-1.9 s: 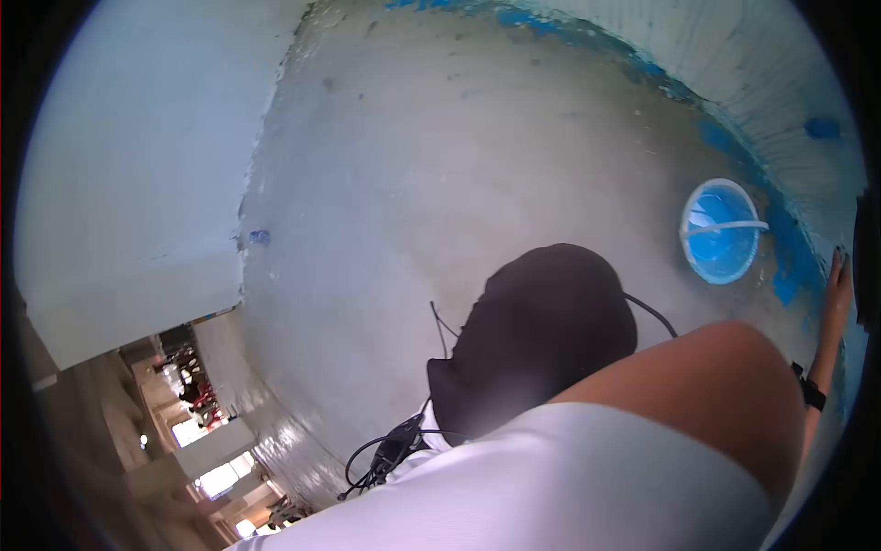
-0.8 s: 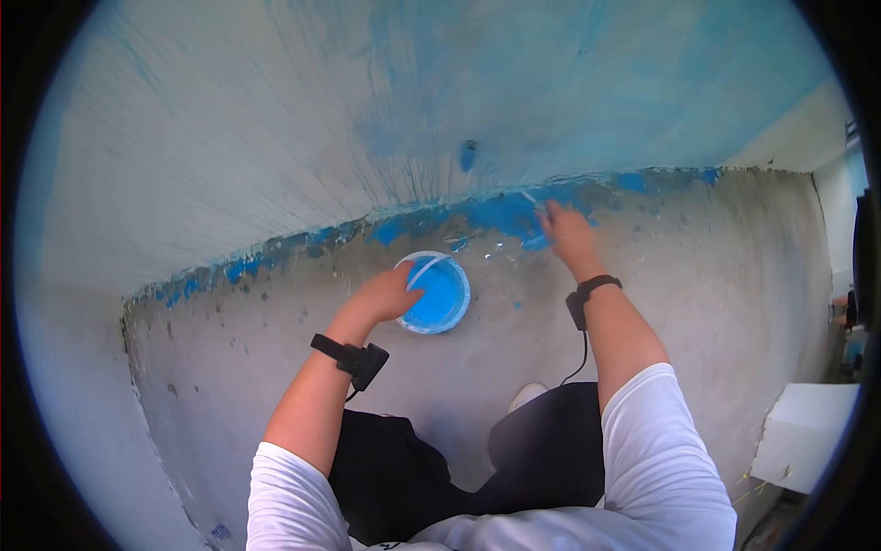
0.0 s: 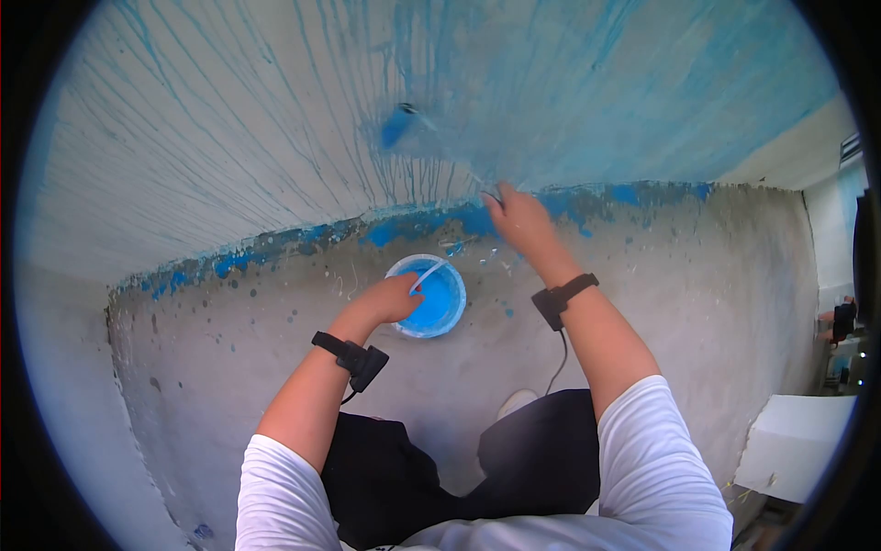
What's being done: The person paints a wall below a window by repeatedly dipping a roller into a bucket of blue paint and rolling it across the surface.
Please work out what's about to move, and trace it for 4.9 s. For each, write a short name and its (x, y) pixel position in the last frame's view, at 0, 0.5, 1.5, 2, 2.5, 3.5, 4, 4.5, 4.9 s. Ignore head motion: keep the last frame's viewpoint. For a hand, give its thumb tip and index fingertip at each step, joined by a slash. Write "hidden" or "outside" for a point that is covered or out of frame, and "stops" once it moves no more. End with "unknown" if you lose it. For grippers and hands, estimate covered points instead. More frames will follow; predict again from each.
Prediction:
small blue paint roller: (447, 149) (523, 190) (450, 293) (450, 293) (451, 293) (462, 294) (464, 298) (470, 297) (502, 226)
left hand: (419, 296)/(414, 291) (400, 288)/(408, 274) (387, 283)/(393, 272) stops
right hand: (490, 197)/(506, 199) (539, 228)/(547, 236) (474, 299)/(491, 305) (469, 298)/(495, 304) (471, 299)/(491, 300) (494, 297)/(510, 307) (504, 297)/(512, 316) (507, 297)/(518, 312) (538, 254)/(538, 271)

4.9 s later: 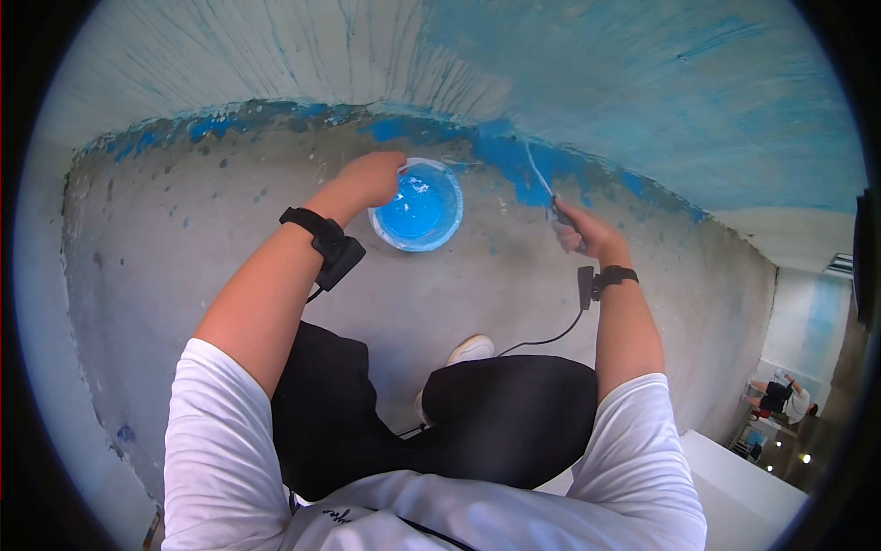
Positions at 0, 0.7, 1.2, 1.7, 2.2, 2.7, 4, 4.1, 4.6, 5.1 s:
small blue paint roller: (530, 157) (520, 132) (534, 120) (559, 111) (510, 136) (544, 139) (531, 152) (542, 147) (550, 154) (549, 154)
right hand: (557, 198)/(552, 215) (530, 146)/(524, 159) (560, 136)/(559, 146) (605, 136)/(596, 142) (521, 135)/(522, 143) (551, 141)/(550, 147) (533, 158)/(526, 164) (547, 161)/(540, 167) (558, 164)/(549, 170) (536, 164)/(535, 171)

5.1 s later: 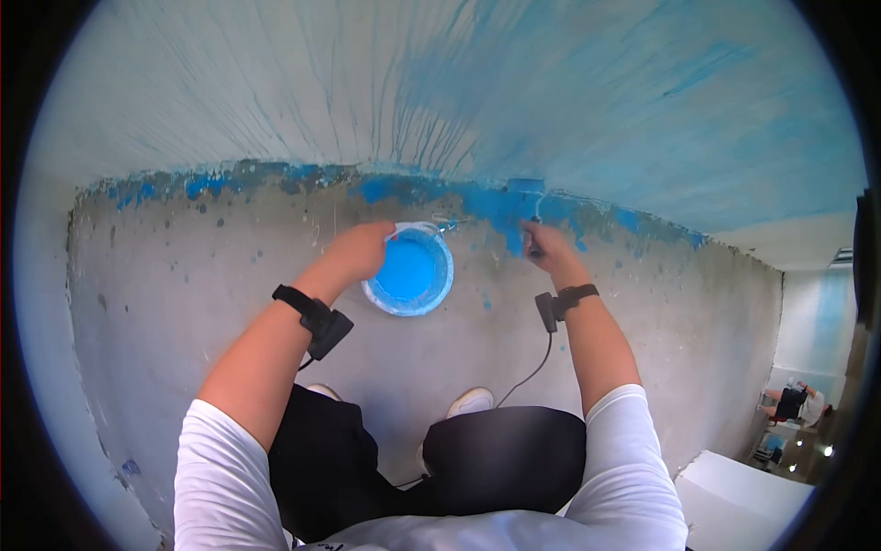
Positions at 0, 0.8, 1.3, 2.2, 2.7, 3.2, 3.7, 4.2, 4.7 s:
small blue paint roller: (537, 208) (468, 170) (521, 184) (496, 167) (421, 153) (528, 187) (415, 165) (531, 191) (409, 171)
right hand: (525, 219)/(524, 227) (499, 205)/(515, 206) (536, 226)/(546, 229) (518, 211)/(529, 212) (452, 189)/(470, 188) (541, 226)/(553, 228) (447, 194)/(463, 190) (544, 230)/(555, 229) (442, 194)/(457, 190)

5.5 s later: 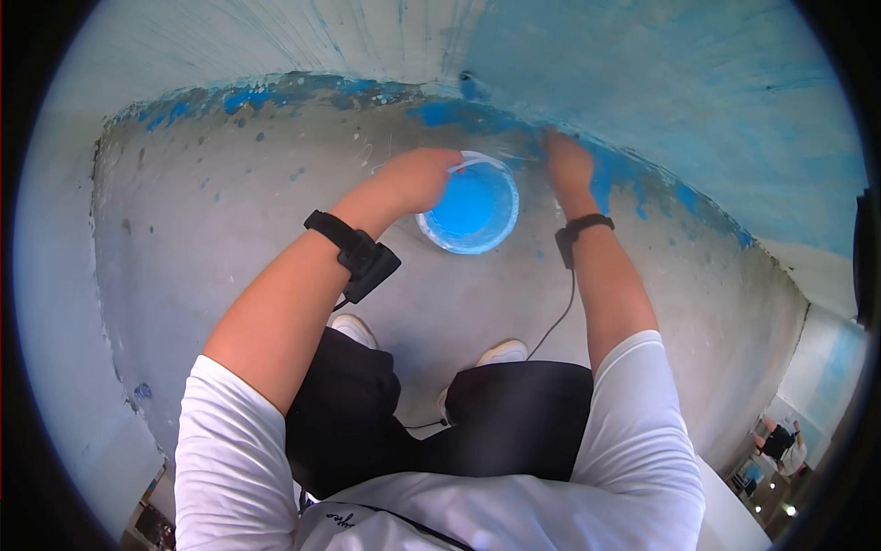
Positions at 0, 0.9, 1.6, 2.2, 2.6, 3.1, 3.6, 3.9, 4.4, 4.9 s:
small blue paint roller: (509, 110) (499, 105) (612, 142) (602, 6) (625, 106) (658, 69) (654, 91) (655, 92) (637, 96) (640, 77)
right hand: (538, 141)/(552, 139) (531, 137)/(545, 133) (621, 189)/(629, 195) (605, 76)/(609, 80) (621, 160)/(629, 159) (649, 127)/(649, 128) (632, 139)/(635, 134) (632, 143)/(635, 139) (614, 144)/(620, 142) (617, 131)/(618, 131)

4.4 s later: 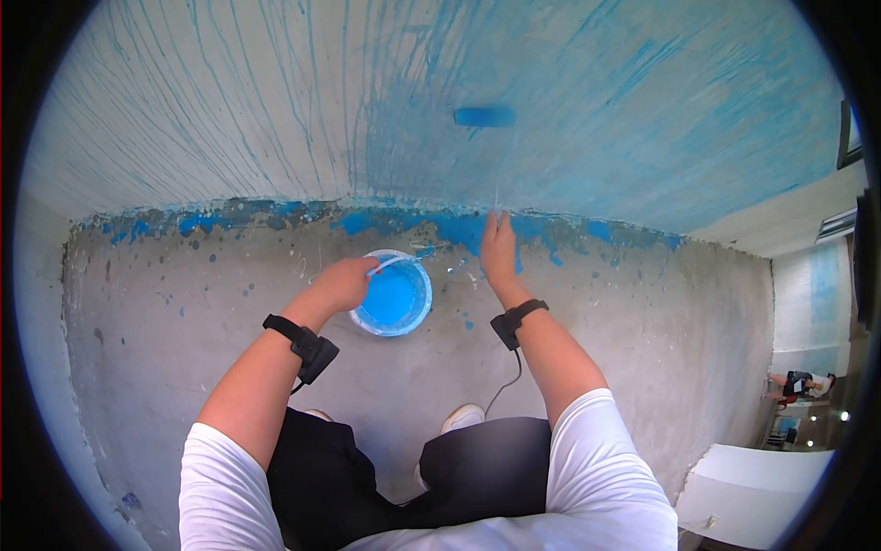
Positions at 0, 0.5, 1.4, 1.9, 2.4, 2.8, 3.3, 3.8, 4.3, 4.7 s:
small blue paint roller: (502, 165) (500, 149) (519, 198) (434, 155) (521, 209) (387, 161) (466, 163) (510, 211) (451, 223) (389, 273)
white bucket of blue paint: (391, 293) (391, 293) (388, 294) (388, 293) (386, 294) (389, 292) (387, 294) (384, 296) (340, 298) (327, 298)
left hand: (364, 276)/(375, 271) (364, 278)/(374, 272) (366, 278)/(376, 272) (365, 279)/(376, 272) (367, 280)/(379, 272) (364, 282)/(376, 272) (368, 278)/(379, 274) (365, 284)/(361, 288) (347, 279)/(341, 295) (319, 275)/(312, 291)
right hand: (491, 213)/(499, 209) (488, 201)/(494, 200) (528, 237)/(537, 241) (459, 202)/(474, 201) (531, 246)/(542, 252) (425, 198)/(441, 196) (472, 210)/(485, 207) (518, 248)/(525, 251) (479, 253)/(485, 267) (432, 287)/(453, 301)

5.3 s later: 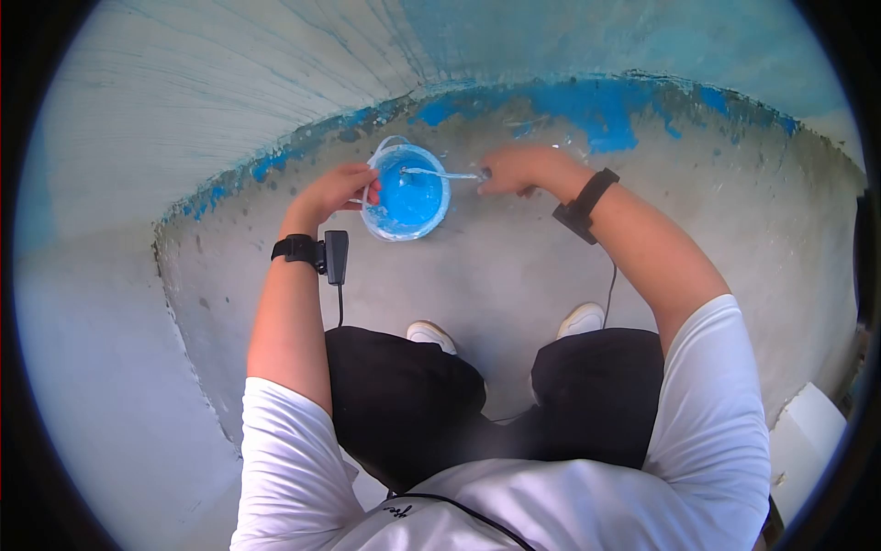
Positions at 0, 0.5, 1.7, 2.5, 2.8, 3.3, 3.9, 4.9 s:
small blue paint roller: (440, 175) (438, 186) (431, 190) (430, 193) (441, 185) (456, 200) (455, 198) hidden
left hand: (375, 173)/(375, 192) (356, 163)/(359, 181) (357, 162)/(363, 178) (358, 162)/(364, 178) (358, 161)/(364, 178) (358, 162)/(364, 178) (359, 163)/(366, 178) (410, 155)/(404, 156)
right hand: (481, 186)/(504, 187) (464, 192)/(488, 207) (473, 200)/(476, 211) (478, 192)/(482, 183) (481, 189)/(488, 191) (490, 198)/(491, 218) (490, 195)/(490, 211) (353, 141)/(359, 149)

